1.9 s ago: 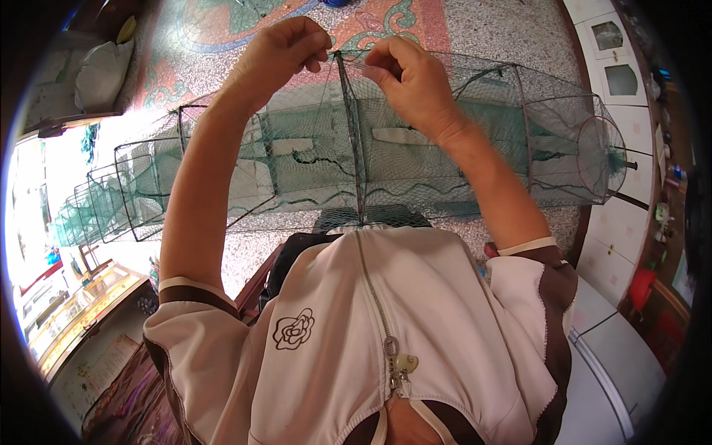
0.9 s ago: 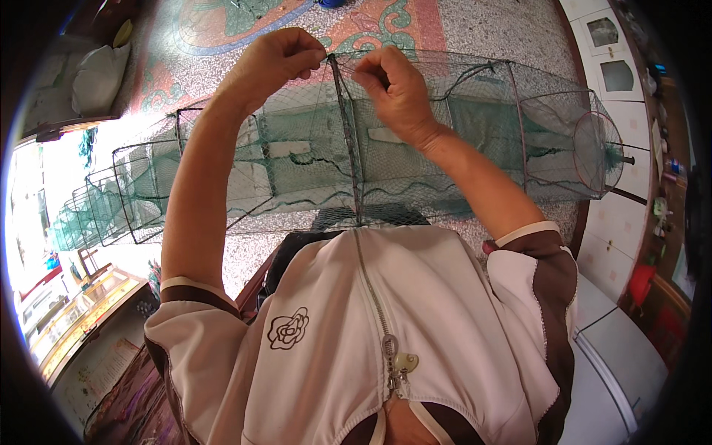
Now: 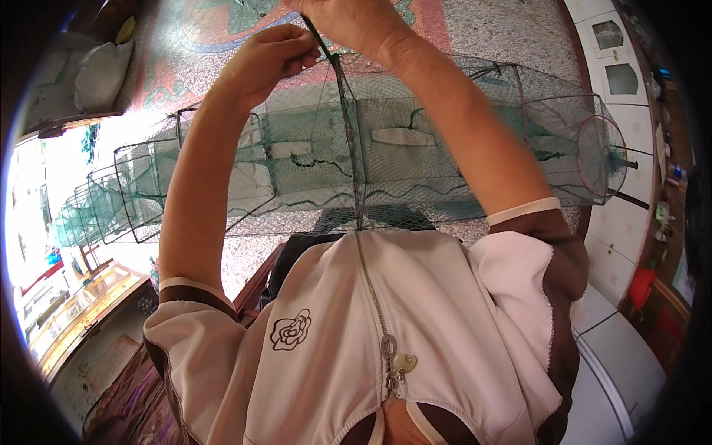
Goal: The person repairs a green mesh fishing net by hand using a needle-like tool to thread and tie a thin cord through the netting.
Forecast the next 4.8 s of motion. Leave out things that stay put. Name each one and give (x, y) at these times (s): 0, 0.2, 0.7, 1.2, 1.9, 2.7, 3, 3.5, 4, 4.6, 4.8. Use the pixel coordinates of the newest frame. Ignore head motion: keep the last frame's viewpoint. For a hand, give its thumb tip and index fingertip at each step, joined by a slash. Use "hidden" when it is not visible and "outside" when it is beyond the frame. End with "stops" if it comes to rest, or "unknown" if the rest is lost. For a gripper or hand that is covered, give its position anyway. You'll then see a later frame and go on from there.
dark green netting needle: (317, 39) hidden hidden hidden (353, 69) (332, 56) hidden hidden hidden hidden hidden
left hand: (307, 36)/(314, 45) (328, 47)/(331, 47) (344, 56)/(362, 49) (304, 32)/(312, 39) (318, 43)/(324, 51) (300, 38)/(308, 46) (328, 48)/(339, 47) (336, 48)/(353, 34) (333, 54)/(344, 59) (321, 32)/(326, 42) (319, 22)/(328, 32)
right hand: outside/(290, 4) outside unknown

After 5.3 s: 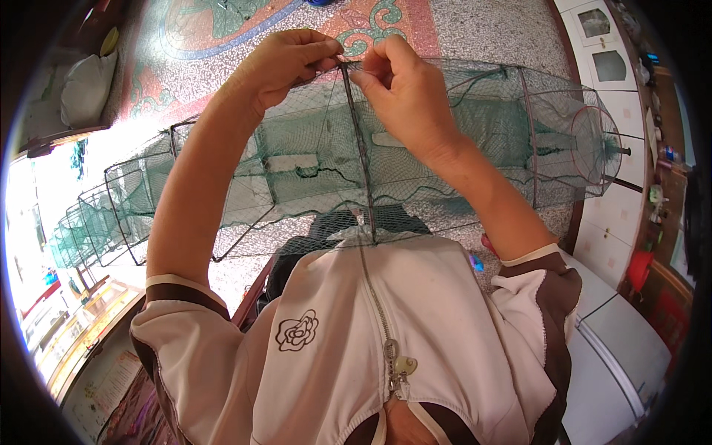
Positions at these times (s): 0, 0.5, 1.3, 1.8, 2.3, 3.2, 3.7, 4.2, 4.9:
dark green netting needle: (349, 65) hidden hidden hidden hidden (352, 37) (434, 22) (591, 43) hidden
left hand: (334, 41)/(339, 48) (296, 32)/(307, 39) (346, 46)/(349, 43) (345, 39)/(348, 48) (337, 17)/(345, 27) (330, 15)/(337, 26) (388, 66)/(400, 56) (364, 23)/(367, 34) (359, 21)/(363, 30)
right hand: (359, 73)/(373, 66) (309, 82)/(313, 67) unknown

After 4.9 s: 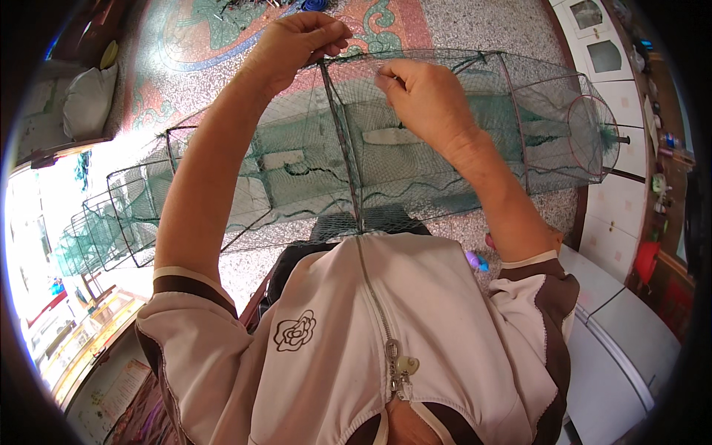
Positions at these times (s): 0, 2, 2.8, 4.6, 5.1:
dark green netting needle: hidden (634, 56) (381, 61) (586, 49) (461, 47)
left hand: (338, 24)/(344, 32) (374, 57)/(377, 54) (365, 30)/(366, 37) (389, 26)/(387, 29) (374, 8)/(377, 20)

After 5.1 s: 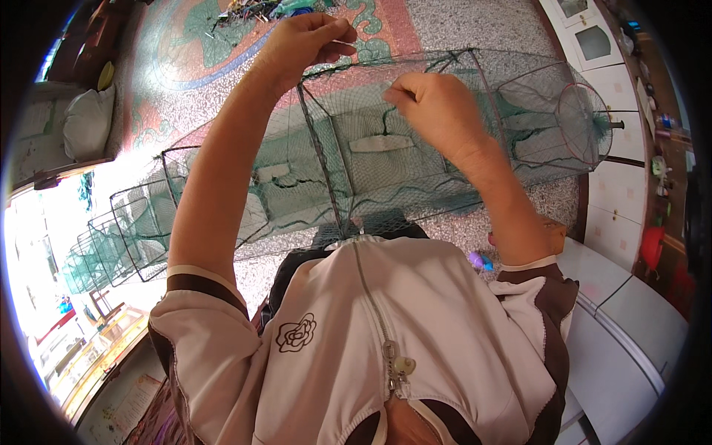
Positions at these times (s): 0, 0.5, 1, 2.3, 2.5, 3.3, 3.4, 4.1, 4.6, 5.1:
dark green netting needle: (424, 51) (369, 72) (365, 44) (541, 26) (493, 32) (384, 65) (385, 65) (363, 39) outside (496, 29)
left hand: (344, 21)/(350, 32) (357, 43)/(358, 48) (349, 29)/(352, 38) (373, 51)/(375, 52) (365, 27)/(364, 35) (371, 40)/(371, 47) (371, 38)/(371, 45) (358, 28)/(361, 31) (366, 30)/(370, 28) (383, 32)/(382, 35)
right hand: (388, 93)/(399, 95) (372, 78)/(384, 81) (362, 51)/(371, 48) unknown

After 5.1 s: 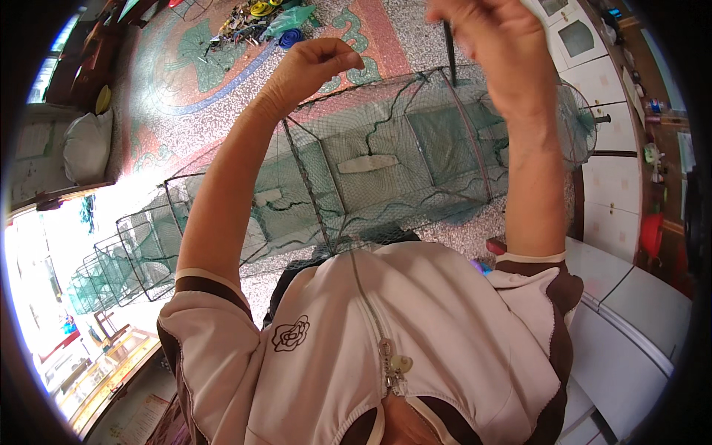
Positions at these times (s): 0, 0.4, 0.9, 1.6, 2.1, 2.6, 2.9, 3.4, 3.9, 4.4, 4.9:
dark green netting needle: (451, 52) (404, 71) (371, 87) (374, 62) (454, 28) (422, 52) (406, 64) (384, 83) (394, 104) (417, 33) hidden
left hand: (357, 61)/(358, 63) (356, 52)/(356, 61) (363, 67)/(362, 72) (348, 48)/(355, 53) (361, 56)/(366, 51) (372, 53)/(371, 57) (369, 54)/(370, 58) (372, 61)/(371, 67) (360, 47)/(364, 52) (364, 51)/(368, 51) (382, 68)/(381, 76)
right hand: outside/(425, 0) (386, 109)/(397, 107) (371, 95)/(382, 100) (379, 29)/(384, 34) outside (415, 66)/(416, 66) (403, 103)/(407, 103) (388, 90)/(395, 92) (371, 63)/(379, 62) outside (499, 68)/(500, 70)

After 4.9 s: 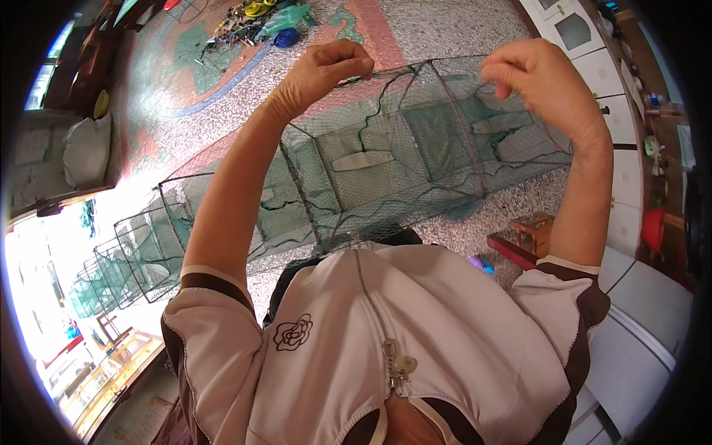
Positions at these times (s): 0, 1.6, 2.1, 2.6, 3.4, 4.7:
dark green netting needle: hidden (394, 90) hidden hidden (404, 78) hidden
left hand: (377, 62)/(377, 70) (362, 31)/(371, 40) (369, 44)/(373, 47) (395, 44)/(396, 49) (387, 49)/(389, 56) (383, 39)/(389, 41)
right hand: (498, 61)/(499, 63) (378, 53)/(388, 51) unknown

